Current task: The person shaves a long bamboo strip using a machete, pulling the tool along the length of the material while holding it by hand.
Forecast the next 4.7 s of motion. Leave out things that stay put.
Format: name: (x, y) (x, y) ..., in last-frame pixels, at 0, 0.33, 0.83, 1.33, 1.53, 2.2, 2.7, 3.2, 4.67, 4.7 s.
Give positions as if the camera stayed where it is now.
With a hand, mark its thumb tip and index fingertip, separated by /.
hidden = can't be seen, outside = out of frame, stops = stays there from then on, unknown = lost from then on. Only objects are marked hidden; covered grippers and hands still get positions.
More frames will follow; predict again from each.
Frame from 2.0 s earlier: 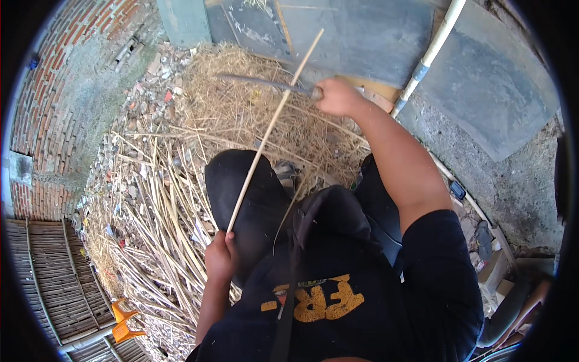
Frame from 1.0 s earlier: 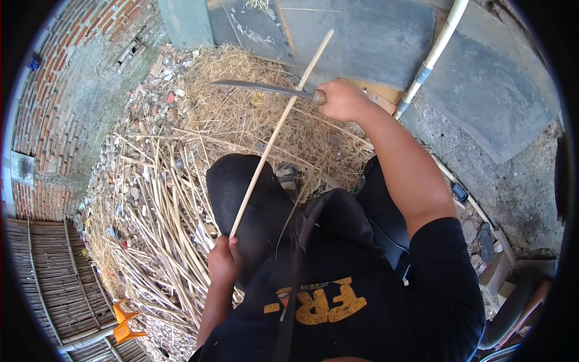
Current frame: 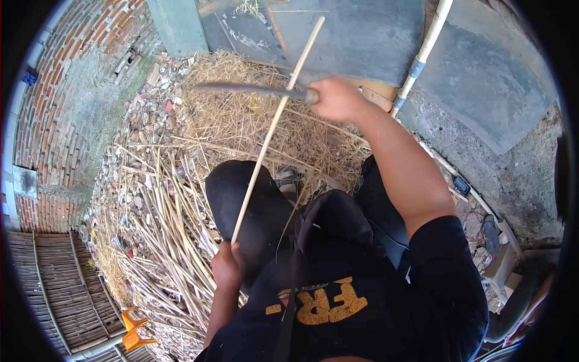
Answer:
machete with wooden handle: (262, 90) (302, 48) (268, 108) (255, 110) (248, 151) (262, 101) (263, 92) (263, 106) (278, 101) (275, 107)
long thin bamboo strip: (271, 132) (274, 137) (265, 132) (260, 132) (266, 135) (265, 135) (266, 132) (259, 130) (278, 131) (279, 129)
left hand: (236, 244)/(232, 249) (235, 243)/(231, 250) (230, 244)/(230, 257) (232, 242)/(232, 251) (232, 243)/(232, 252) (230, 242)/(228, 250) (230, 242)/(228, 251) (221, 241)/(227, 255) (237, 237)/(232, 245) (236, 237)/(232, 245)
right hand: (315, 106)/(316, 103) (336, 84)/(335, 82) (323, 117)/(316, 110) (311, 121)/(308, 121) (305, 133)/(301, 130) (313, 113)/(310, 110) (317, 107)/(315, 103) (315, 111)/(313, 110) (338, 108)/(334, 102) (332, 112)/(329, 106)

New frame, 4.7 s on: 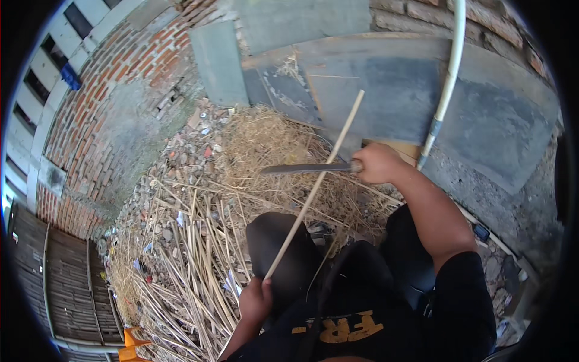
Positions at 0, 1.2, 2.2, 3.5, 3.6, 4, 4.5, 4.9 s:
machete with wooden handle: (315, 167) (310, 162) (298, 197) (294, 183) (316, 127) (298, 204) (313, 165) (312, 169)
long thin bamboo strip: (317, 186) (308, 177) (304, 174) (302, 173) (301, 177) (306, 179) (305, 180) (292, 201)
left hand: (269, 280)/(262, 287) (264, 280)/(261, 288) (262, 281)/(259, 289) (263, 281)/(260, 288) (263, 281)/(260, 287) (262, 282)/(257, 290) (264, 279)/(260, 287) (255, 305)/(249, 309)
right hand: (365, 174)/(362, 168) (356, 169)/(353, 163) (351, 181)/(346, 177) (348, 175)/(344, 172) (358, 151)/(357, 148) (346, 180)/(344, 179) (363, 167)/(358, 159) (359, 172)/(354, 166)

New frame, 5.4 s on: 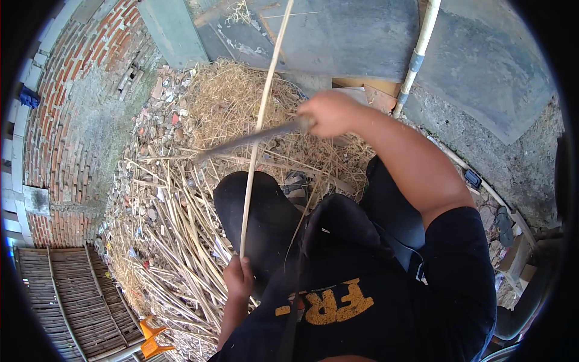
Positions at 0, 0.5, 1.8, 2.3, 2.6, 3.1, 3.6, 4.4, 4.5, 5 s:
machete with wooden handle: (256, 137) (258, 165) (263, 104) (270, 88) (263, 156) (259, 158) (257, 175) (282, 65) (289, 49) (279, 91)
long thin bamboo strip: (259, 128) (263, 127) (264, 123) (270, 125) (270, 134) (278, 129) (283, 129) (275, 120) (277, 117) (263, 146)
left hand: (245, 257)/(244, 266) (243, 253)/(239, 261) (240, 249)/(241, 259) (244, 250)/(240, 257) (243, 254)/(243, 264) (244, 254)/(242, 262) (240, 251)/(242, 260) (241, 248)/(242, 258) (241, 248)/(243, 258) (228, 277)/(231, 285)
right hand: (316, 126)/(314, 122) (315, 146)/(311, 141) (321, 111)/(312, 106) (322, 103)/(316, 95) (316, 129)/(311, 127) (317, 133)/(314, 130) (312, 140)/(309, 140) (327, 86)/(326, 80) (333, 79)/(333, 73) (336, 97)/(332, 96)

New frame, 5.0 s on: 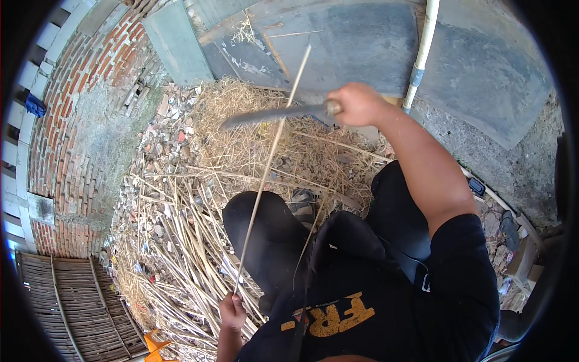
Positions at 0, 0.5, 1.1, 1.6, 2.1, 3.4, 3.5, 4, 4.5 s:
machete with wooden handle: (283, 112) (273, 147) (267, 161) (266, 168) (272, 134) (270, 187) (271, 143) (270, 146) (262, 164)
long thin bamboo strip: (269, 166) (270, 159) (270, 162) (270, 166) (268, 165) (276, 149) (270, 152) (276, 157) (271, 162)
left hand: (237, 293)/(239, 301) (236, 288)/(238, 296) (235, 289)/(236, 298) (237, 290)/(237, 295) (233, 285)/(230, 287) (249, 275)/(252, 281) (248, 275)/(251, 282) (253, 272)/(251, 280) (254, 271)/(252, 278)
right hand: (338, 116)/(334, 115) (328, 136)/(321, 130) (324, 145)/(320, 142) (323, 147)/(313, 143) (329, 135)/(323, 130) (320, 158)/(315, 154) (324, 144)/(319, 139) (325, 147)/(320, 142) (319, 155)/(312, 148)

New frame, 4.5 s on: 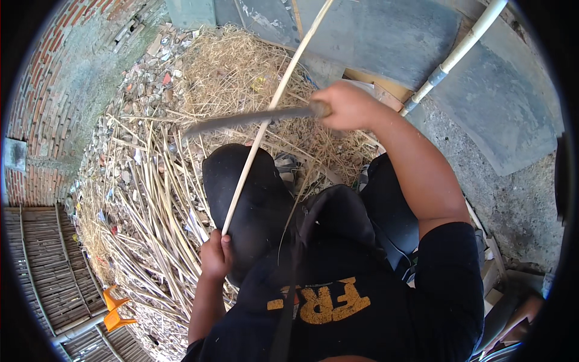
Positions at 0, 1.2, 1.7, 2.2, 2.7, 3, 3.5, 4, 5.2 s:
machete with wooden handle: (260, 116) (330, 56) (373, 23) (294, 47) (282, 73) (291, 62) (281, 71) (274, 84) (293, 70)
long thin bamboo strip: (267, 118) (264, 144) (266, 146) (248, 111) (258, 125) stops
left hand: (228, 234)/(224, 241) (201, 264)/(198, 267) (200, 256)/(188, 251) (217, 233)/(217, 241) (219, 237)/(222, 247) (223, 239)/(222, 245) (223, 237)/(220, 243) (221, 236)/(219, 245) (217, 235)/(224, 249)
right hand: (326, 121)/(319, 112) (361, 87)/(358, 77) (349, 60)/(348, 59) (351, 80)/(350, 70) (340, 96)/(336, 88) (345, 90)/(343, 84) (343, 93)/(338, 91) (338, 103)/(333, 96) (351, 92)/(346, 87)

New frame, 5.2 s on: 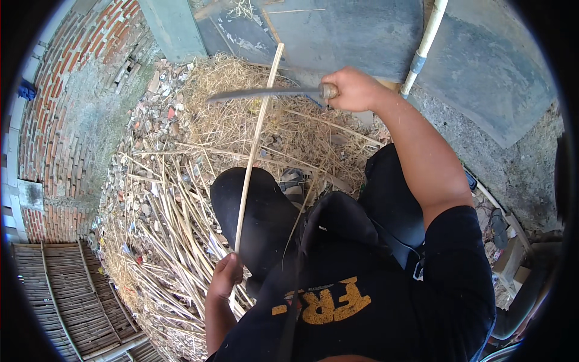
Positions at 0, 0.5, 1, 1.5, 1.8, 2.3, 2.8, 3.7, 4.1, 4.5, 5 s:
machete with wooden handle: (274, 91) (271, 93) (272, 98) (275, 84) (261, 147) (260, 152) (262, 138) (273, 100) (273, 107) (273, 98) (276, 87)
long thin bamboo strip: (254, 148) (252, 148) (250, 151) (257, 148) (262, 152) (262, 152) (268, 151) (271, 155) (275, 158) (274, 154) (266, 149)
right hand: (332, 100)/(327, 97) (329, 104)/(326, 99) (331, 105)/(325, 99) (332, 103)/(329, 96) (323, 126)/(318, 121) (319, 126)/(316, 123) (321, 124)/(314, 114) (329, 110)/(323, 99) (330, 112)/(322, 104) (326, 114)/(324, 107) (325, 110)/(322, 98)

